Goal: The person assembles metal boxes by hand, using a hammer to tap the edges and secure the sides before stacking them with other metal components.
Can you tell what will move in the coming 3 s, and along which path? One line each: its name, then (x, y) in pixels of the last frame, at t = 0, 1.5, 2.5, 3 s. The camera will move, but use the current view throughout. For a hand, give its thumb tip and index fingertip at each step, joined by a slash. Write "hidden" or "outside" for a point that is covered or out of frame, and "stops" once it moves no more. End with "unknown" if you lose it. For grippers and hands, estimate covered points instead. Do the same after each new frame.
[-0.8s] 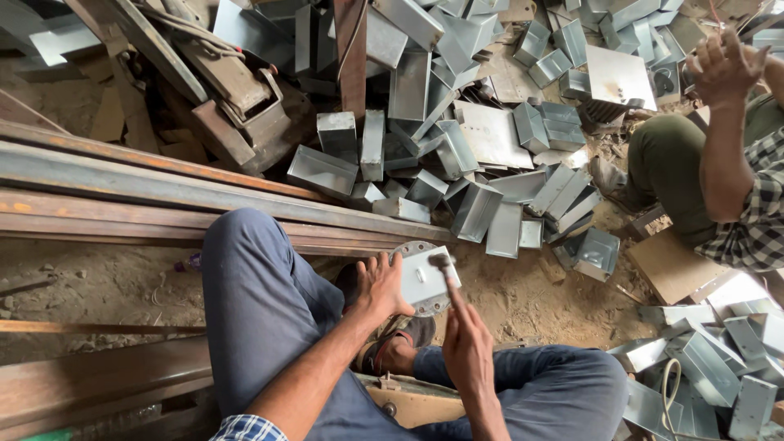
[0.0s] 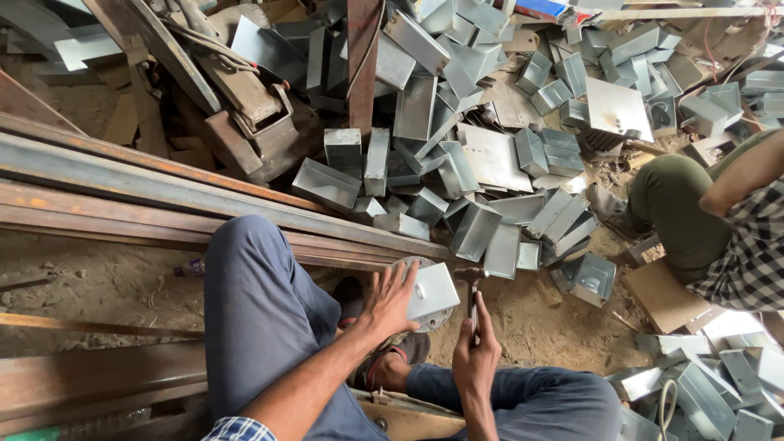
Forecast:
open rectangular metal box: (430, 292) (428, 235) (455, 290) outside
small metal-handled hammer: (473, 312) (435, 345) (511, 373) (511, 373)
left hand: (410, 331)/(407, 260) (400, 243)/(429, 239) (428, 265)/(428, 264) (395, 247)/(387, 236)
right hand: (468, 319)/(482, 291) (430, 343)/(459, 309) (476, 310)/(454, 305) (681, 399)/(693, 410)

